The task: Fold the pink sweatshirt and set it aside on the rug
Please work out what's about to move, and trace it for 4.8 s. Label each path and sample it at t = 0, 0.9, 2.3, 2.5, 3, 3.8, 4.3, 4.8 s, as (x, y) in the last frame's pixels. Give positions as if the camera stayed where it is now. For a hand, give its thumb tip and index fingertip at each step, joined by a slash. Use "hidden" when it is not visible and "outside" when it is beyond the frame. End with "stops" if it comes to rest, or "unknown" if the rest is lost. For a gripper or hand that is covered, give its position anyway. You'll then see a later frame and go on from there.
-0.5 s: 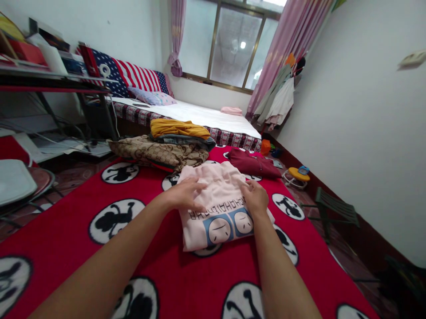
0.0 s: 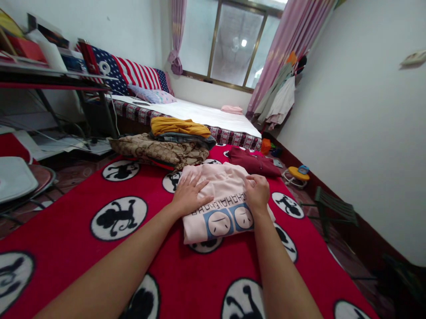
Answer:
left hand: (213, 198)/(209, 181) (219, 201)/(223, 196) stops
right hand: (248, 179)/(246, 178) (225, 187)/(225, 182) stops

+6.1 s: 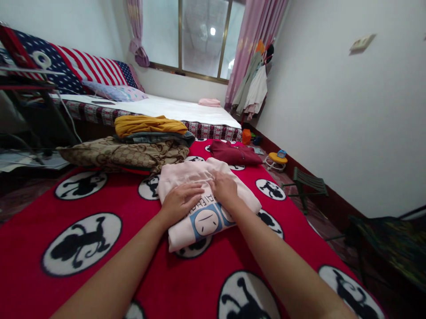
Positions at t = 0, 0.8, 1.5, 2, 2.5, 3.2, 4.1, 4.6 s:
pink sweatshirt with blue cartoon print: (205, 199) (206, 194) (203, 194) (196, 178) (226, 105) (230, 149) (235, 148) (235, 148)
left hand: (201, 194)/(205, 190) (180, 182)/(183, 173) (179, 182)/(183, 175) unknown
right hand: (210, 178)/(211, 170) (197, 167)/(194, 161) (215, 240)/(199, 200) (217, 175)/(215, 160) (239, 68)/(240, 67) (228, 161)/(234, 150) (201, 182)/(198, 184) (198, 186)/(193, 186)

